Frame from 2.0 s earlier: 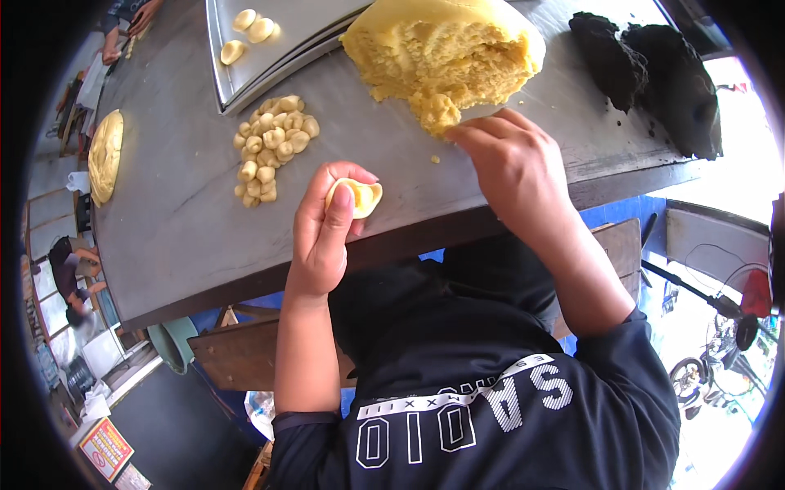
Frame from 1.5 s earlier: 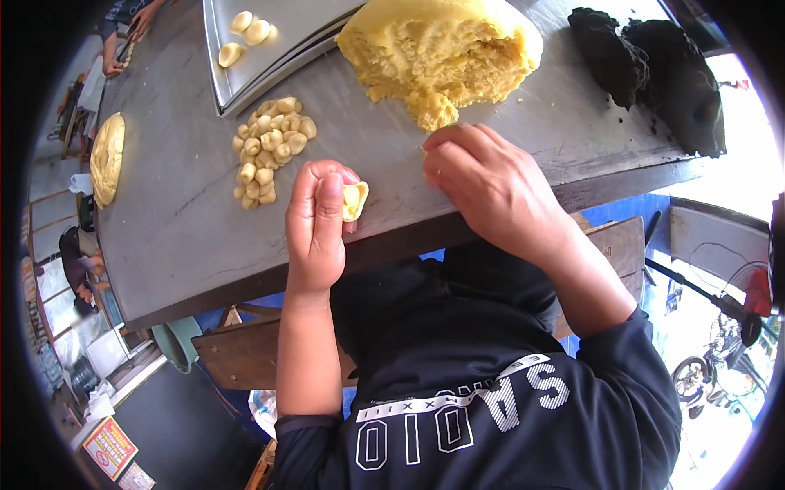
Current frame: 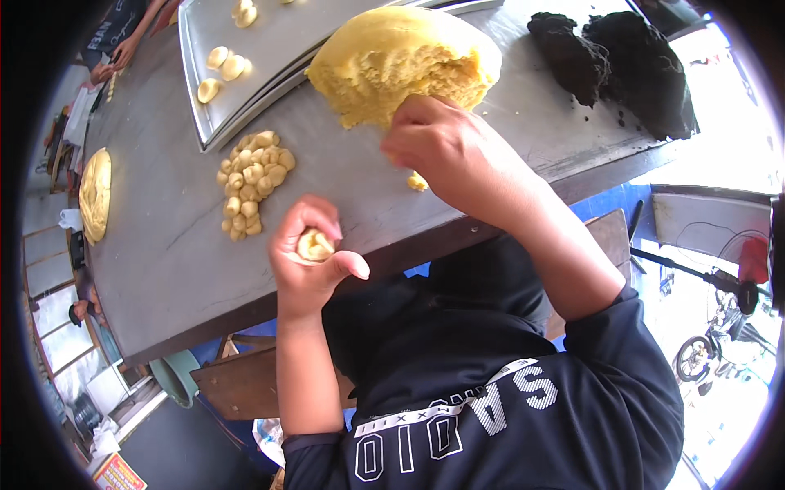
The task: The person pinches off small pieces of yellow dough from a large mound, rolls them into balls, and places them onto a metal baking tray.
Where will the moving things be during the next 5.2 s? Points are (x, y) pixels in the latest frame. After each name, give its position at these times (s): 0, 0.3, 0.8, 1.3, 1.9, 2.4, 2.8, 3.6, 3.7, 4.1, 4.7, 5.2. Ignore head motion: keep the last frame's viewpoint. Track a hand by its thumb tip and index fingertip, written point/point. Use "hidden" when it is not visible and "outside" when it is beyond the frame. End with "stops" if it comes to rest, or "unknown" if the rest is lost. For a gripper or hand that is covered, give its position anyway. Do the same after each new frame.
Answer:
small pale dough piece: (315, 245) (324, 234) (336, 219) (338, 239) (335, 238) (337, 235) (341, 237) hidden hidden hidden hidden hidden
small pale dough piece: hidden hidden hidden hidden hidden hidden hidden hidden (249, 212) (317, 234) (321, 240) (321, 224)
small lump of yellow filling: hidden hidden (404, 152) (396, 173) (371, 201) (411, 173) (405, 146) (426, 168) (436, 169) (416, 159) (416, 171) (430, 167)
left hand: (362, 242)/(340, 250) (297, 234)/(318, 251) (338, 219)/(329, 178) (335, 245)/(326, 205) (334, 246)/(331, 232) (338, 240)/(326, 236) (335, 193)/(328, 197) (242, 203)/(215, 184) (252, 213)/(231, 202) (312, 232)/(305, 216) (328, 246)/(318, 230) (332, 223)/(321, 213)
right hand: (408, 167)/(404, 152) (439, 172)/(426, 152) (430, 169)/(413, 150) (413, 182)/(401, 178) (406, 203)/(388, 192) (436, 198)/(412, 179) (433, 169)/(409, 158) (434, 186)/(431, 176) (439, 185)/(440, 179) (422, 179)/(422, 155) (421, 180)/(425, 163) (425, 182)/(430, 171)

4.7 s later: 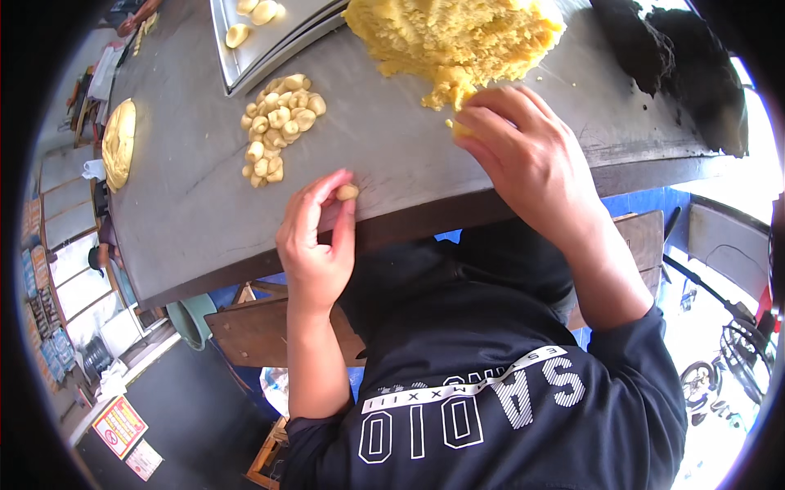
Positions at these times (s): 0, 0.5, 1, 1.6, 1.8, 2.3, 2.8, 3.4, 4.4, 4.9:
small pale dough piece: (347, 191) (349, 174) (350, 180) (351, 186) (352, 183) (359, 190) (371, 219) (361, 182) (380, 199) (392, 216)
small lump of yellow filling: (461, 127) (476, 126) (444, 130) (405, 138) (420, 147) (367, 187) (368, 216) (360, 177) (381, 200) hidden
left hand: (355, 199)/(345, 180) (362, 174)/(351, 162) (424, 100)/(394, 117) (331, 188)/(323, 185) (331, 176)/(323, 159) (377, 177)/(363, 145) (429, 261)/(382, 211) (362, 183)/(385, 166) (434, 214)/(395, 184) (443, 224)/(405, 205)
right hand: (465, 138)/(472, 120) (469, 141)/(476, 129) (469, 134)/(474, 124) (440, 149)/(420, 132) (443, 159)/(418, 141) (398, 194)/(378, 166) (397, 212)/(366, 151) (486, 115)/(474, 100) (427, 190)/(421, 160) (419, 178)/(393, 138)

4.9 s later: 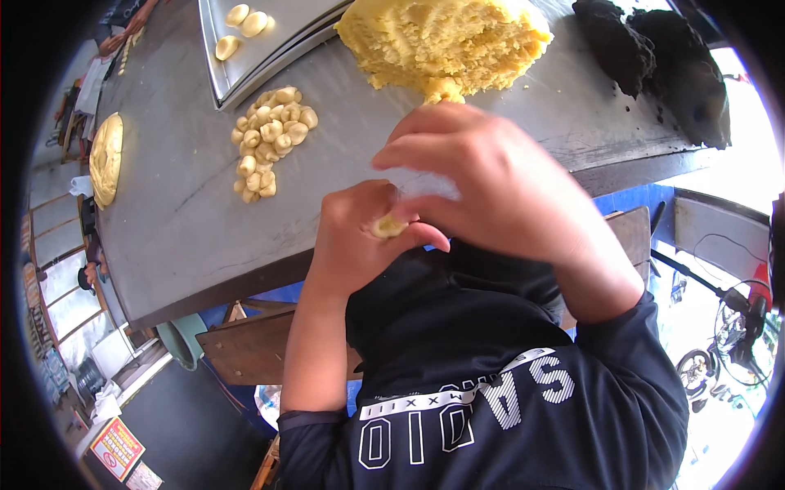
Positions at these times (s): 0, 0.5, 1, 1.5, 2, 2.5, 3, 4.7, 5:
small pale dough piece: (389, 225) (325, 215) (317, 168) (364, 159) (337, 174) (329, 201) (380, 177) (370, 191) (369, 193)
small lump of yellow filling: hidden (439, 149) (465, 111) (454, 144) (445, 113) (442, 123) (440, 132) (449, 112) (468, 133)
left hand: (439, 232)/(402, 214) (366, 211)/(359, 223) (333, 132)/(317, 122) (392, 139)/(385, 118) (401, 163)/(371, 164) (342, 187)/(352, 182) (378, 178)/(382, 127) (376, 196)/(364, 195) (368, 179)/(352, 175)
right hand: (416, 187)/(390, 148) (458, 166)/(437, 144) (484, 119)/(476, 102) (482, 149)/(477, 140) (451, 125)/(454, 115) (478, 158)/(454, 143) (462, 123)/(464, 123) (452, 139)/(453, 135) (474, 157)/(465, 151)

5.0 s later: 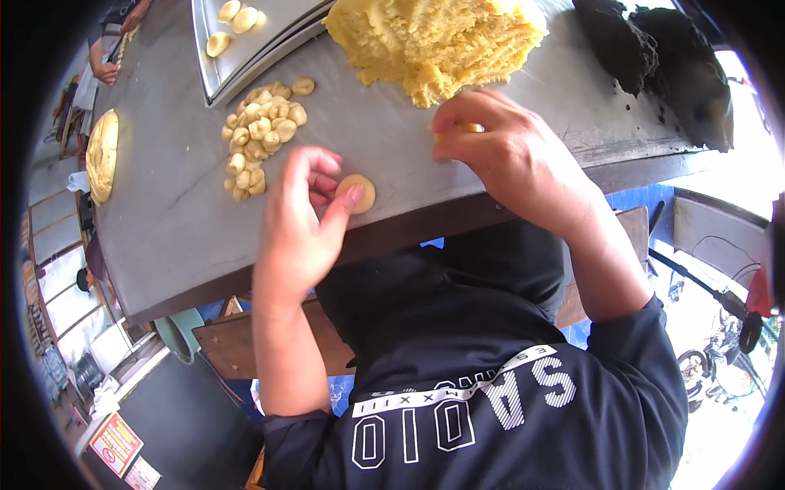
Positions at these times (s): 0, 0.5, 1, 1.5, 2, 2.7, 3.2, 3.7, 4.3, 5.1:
small pale dough piece: (356, 194) (330, 159) hidden hidden hidden hidden hidden hidden hidden hidden
small pale dough piece: hidden hidden (321, 160) (338, 180) (331, 183) (323, 188) (316, 165) (284, 175) (350, 171) (341, 156)
small lump of yellow filling: (456, 131) (462, 134) (450, 112) (465, 129) (437, 138) (397, 153) (504, 121) (493, 127) (480, 135) (410, 143)
left hand: (355, 179)/(338, 175) (319, 168)/(307, 150) (328, 160)/(319, 139) (349, 178)/(338, 163) (406, 118)/(380, 137) (291, 185)/(294, 177) (315, 174)/(302, 140) (262, 179)/(261, 160) (328, 172)/(320, 146) (319, 163)/(312, 137)
right hand: (463, 156)/(453, 150) (466, 156)/(458, 140) (453, 136)/(452, 114) (472, 145)/(473, 129) (466, 137)/(458, 123) (423, 173)/(407, 161) (512, 139)/(512, 125) (390, 182)/(377, 168) (483, 153)/(483, 134) (425, 165)/(412, 143)

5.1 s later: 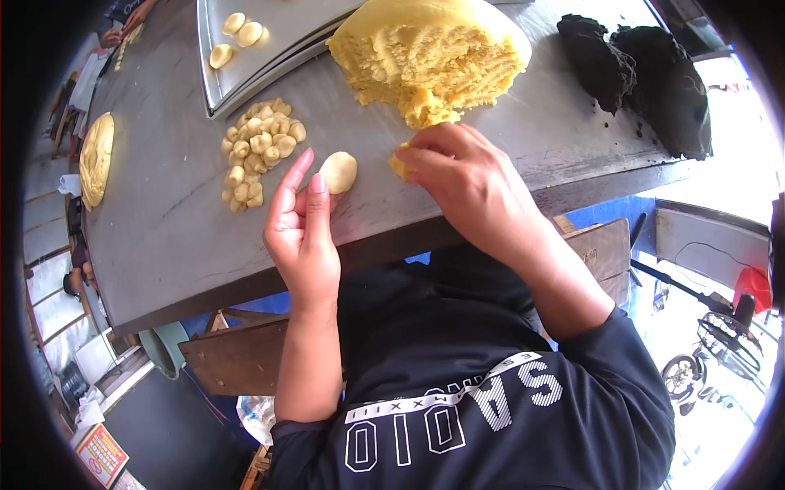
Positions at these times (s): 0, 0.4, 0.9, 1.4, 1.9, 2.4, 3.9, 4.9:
small pale dough piece: (337, 173) (337, 202) (359, 232) (346, 207) (359, 240) hidden (354, 207) (342, 218)
small lump of yellow filling: (402, 162) (351, 201) (358, 231) (346, 203) hidden hidden hidden hidden
small lump of yellow filling: hidden hidden hidden hidden hidden (428, 113) (403, 133) (417, 171)
left hand: (316, 179)/(309, 154) (349, 199)/(338, 169) (412, 254)/(369, 222) (330, 196)/(361, 197) (408, 251)/(375, 232) (382, 234)/(359, 235) (353, 211)/(349, 152) (343, 240)/(336, 205)
right hand: (416, 182)/(405, 161) (376, 210)/(364, 189) (377, 222)/(356, 182) (429, 170)/(428, 139) (378, 236)/(351, 177) (431, 142)/(416, 125) (424, 155)/(411, 137) (442, 197)/(426, 180)

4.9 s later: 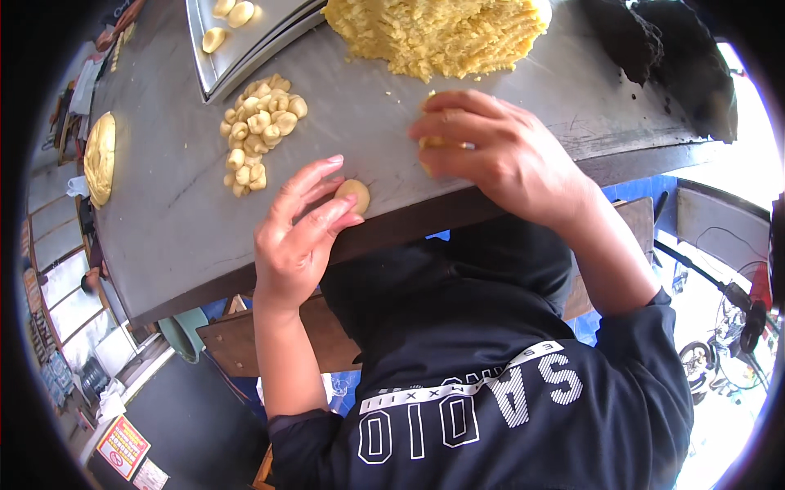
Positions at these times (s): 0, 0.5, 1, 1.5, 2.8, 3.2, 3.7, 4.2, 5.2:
small pale dough piece: (352, 196) (353, 195) (363, 197) (344, 211) hidden hidden hidden hidden hidden
small pale dough piece: hidden hidden hidden hidden hidden hidden (326, 195) (301, 168) (355, 205)
small lump of yellow filling: (432, 142) (440, 105) (448, 98) (443, 130) (464, 119) (456, 126) (447, 136) (391, 130) (357, 203)
left hand: (354, 219)/(344, 183) (355, 203)/(344, 199) (362, 152)/(349, 152) (332, 198)/(313, 182) (367, 107)/(333, 133) (405, 121)/(370, 141) (306, 196)/(297, 197) (269, 172)/(264, 148) (414, 228)/(369, 192)
right hand: (460, 170)/(442, 152) (461, 124)/(443, 112) (448, 125)/(424, 108) (465, 151)/(446, 134) (458, 143)/(456, 124) (458, 128)/(457, 120) (458, 142)/(452, 123) (424, 150)/(393, 133) (381, 211)/(359, 179)

